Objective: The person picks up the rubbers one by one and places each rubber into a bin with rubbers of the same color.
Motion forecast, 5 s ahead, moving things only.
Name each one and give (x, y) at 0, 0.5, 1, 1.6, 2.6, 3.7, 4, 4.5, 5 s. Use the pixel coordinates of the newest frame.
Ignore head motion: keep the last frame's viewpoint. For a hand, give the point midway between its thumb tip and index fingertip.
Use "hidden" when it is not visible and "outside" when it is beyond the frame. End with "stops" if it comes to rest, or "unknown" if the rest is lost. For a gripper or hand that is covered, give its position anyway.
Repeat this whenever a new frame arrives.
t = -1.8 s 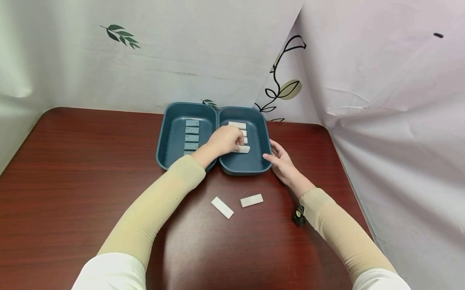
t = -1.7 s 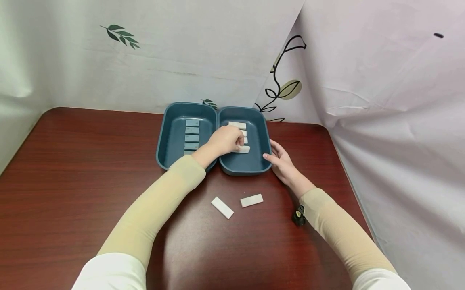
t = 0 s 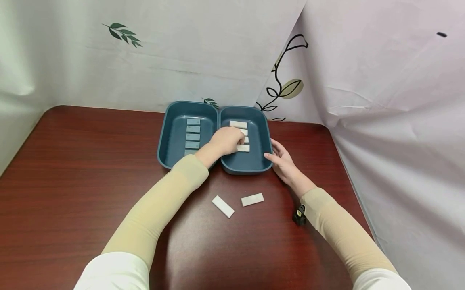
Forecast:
left hand: (235, 145) (235, 145) (234, 145) (238, 144) (239, 149) (230, 194) (226, 200) (222, 207) (219, 211)

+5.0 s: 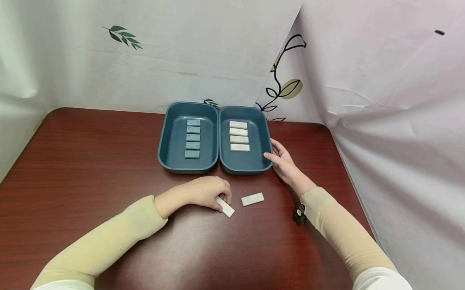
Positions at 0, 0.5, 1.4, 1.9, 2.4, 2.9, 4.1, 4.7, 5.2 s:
white rectangular rubber: (225, 206) (224, 207) (223, 208) (223, 209) (227, 202) (233, 188) (243, 153) stops
left hand: (219, 211) (218, 212) (218, 213) (218, 214) (223, 206) (231, 192) (242, 153) (245, 149) (243, 153)

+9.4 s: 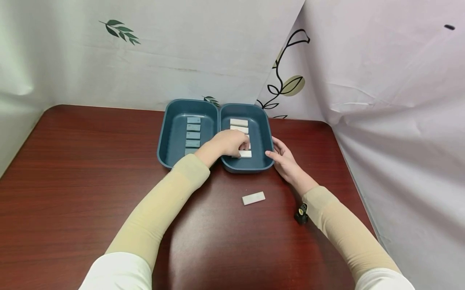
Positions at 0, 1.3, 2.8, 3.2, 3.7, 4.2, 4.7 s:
left hand: (239, 154) (241, 149) (253, 177) (253, 186) (250, 196) (249, 197) (253, 202)

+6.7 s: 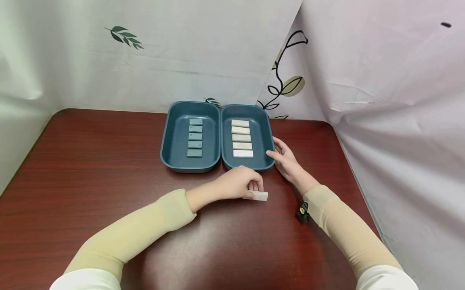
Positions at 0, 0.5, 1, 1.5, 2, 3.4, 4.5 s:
white rectangular rubber: (257, 195) (256, 180) (255, 166) (251, 156) (248, 156) (244, 162) (243, 161)
left hand: (256, 198) (255, 182) (255, 166) (251, 156) (248, 156) (243, 161) (242, 159)

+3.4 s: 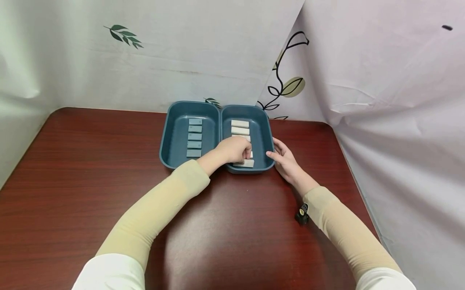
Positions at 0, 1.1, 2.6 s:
left hand: (242, 161) (241, 159) (233, 151)

